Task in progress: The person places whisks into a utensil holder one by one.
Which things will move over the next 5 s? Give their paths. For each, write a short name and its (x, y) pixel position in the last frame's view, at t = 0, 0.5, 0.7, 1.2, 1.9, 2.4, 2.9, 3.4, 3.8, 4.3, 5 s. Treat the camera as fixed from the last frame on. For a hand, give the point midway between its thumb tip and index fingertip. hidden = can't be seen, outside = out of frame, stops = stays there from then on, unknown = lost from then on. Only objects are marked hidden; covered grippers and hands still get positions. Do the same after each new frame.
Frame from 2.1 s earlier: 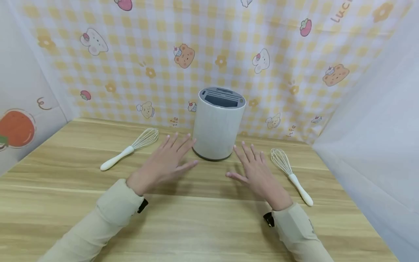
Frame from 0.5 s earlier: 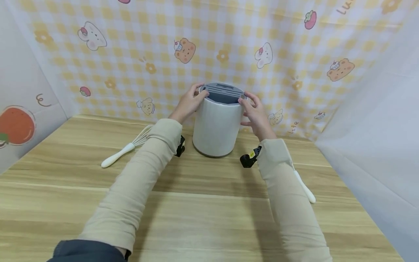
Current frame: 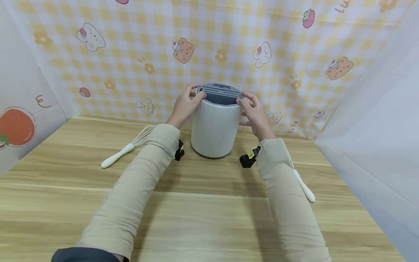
white cylindrical utensil holder with gray slotted top: (217, 122) (216, 124) (215, 126) (213, 129) (213, 133) (212, 136) (212, 139) (212, 142) (212, 145) (211, 147) (211, 148)
left hand: (200, 87) (199, 90) (198, 91) (195, 94) (194, 98) (194, 101) (194, 105) (193, 108) (192, 110) (190, 113) (189, 112)
right hand: (238, 95) (238, 97) (237, 99) (237, 101) (238, 105) (239, 109) (239, 112) (239, 115) (240, 117) stops

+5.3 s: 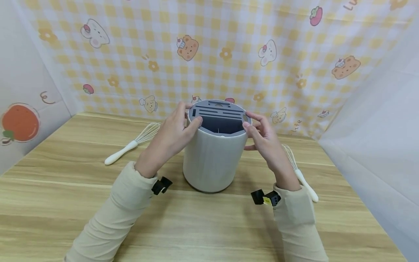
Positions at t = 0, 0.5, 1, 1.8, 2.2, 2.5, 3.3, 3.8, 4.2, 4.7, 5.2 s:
white balloon whisk: (137, 142) (137, 142) (137, 142) (137, 142) (137, 142) (137, 142) (137, 142) (138, 140) (141, 134) (141, 119) (142, 102)
left hand: (195, 111) (195, 108) (169, 105) (139, 125) (135, 135) (135, 137) (136, 140) (139, 137) (139, 130) (138, 115) (135, 98)

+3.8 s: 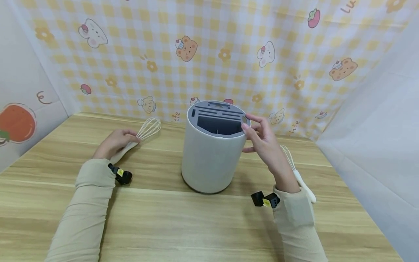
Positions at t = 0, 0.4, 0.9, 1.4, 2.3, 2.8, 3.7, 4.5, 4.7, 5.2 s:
white balloon whisk: (136, 140) (139, 134) (140, 120) (141, 103) (138, 83) (151, 84) (171, 89) (189, 101) (194, 104) (203, 118)
left hand: (137, 138) (137, 131) (137, 116) (134, 98) (127, 76) (141, 77) (161, 85) (183, 98) (187, 100) (198, 115)

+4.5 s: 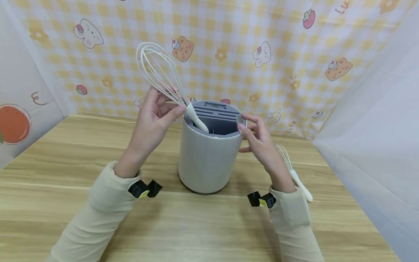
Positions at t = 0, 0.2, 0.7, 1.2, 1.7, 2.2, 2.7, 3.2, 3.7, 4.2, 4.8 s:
white balloon whisk: (185, 101) (189, 104) (198, 118) (198, 118) (200, 122) (203, 122) (205, 123) (205, 122) (206, 122) (213, 126) (213, 126)
left hand: (178, 97) (183, 100) (194, 114) (191, 109) (192, 108) (199, 105) (203, 112) (203, 112) (201, 109) (185, 102) (188, 108)

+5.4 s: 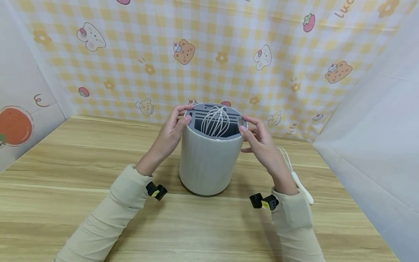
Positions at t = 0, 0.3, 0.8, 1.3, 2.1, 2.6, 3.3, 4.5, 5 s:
white balloon whisk: (293, 172) (293, 172) (293, 172) (293, 172) (291, 172) (290, 172) (291, 171) (298, 146) (306, 137)
right hand: (240, 121) (249, 120) (280, 126) (291, 142) (290, 165) (288, 172) (288, 172) (296, 144) (303, 134)

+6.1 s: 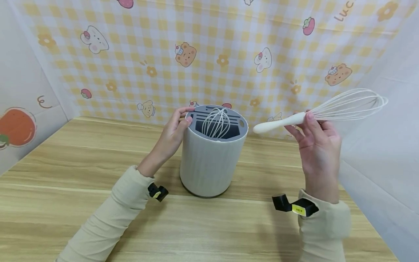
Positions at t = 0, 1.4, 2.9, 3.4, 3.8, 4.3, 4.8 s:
white balloon whisk: (310, 116) (273, 119) (241, 128) (232, 127) stops
right hand: (308, 114) (267, 116) (242, 119) (231, 114) (226, 119) (237, 120) (252, 127)

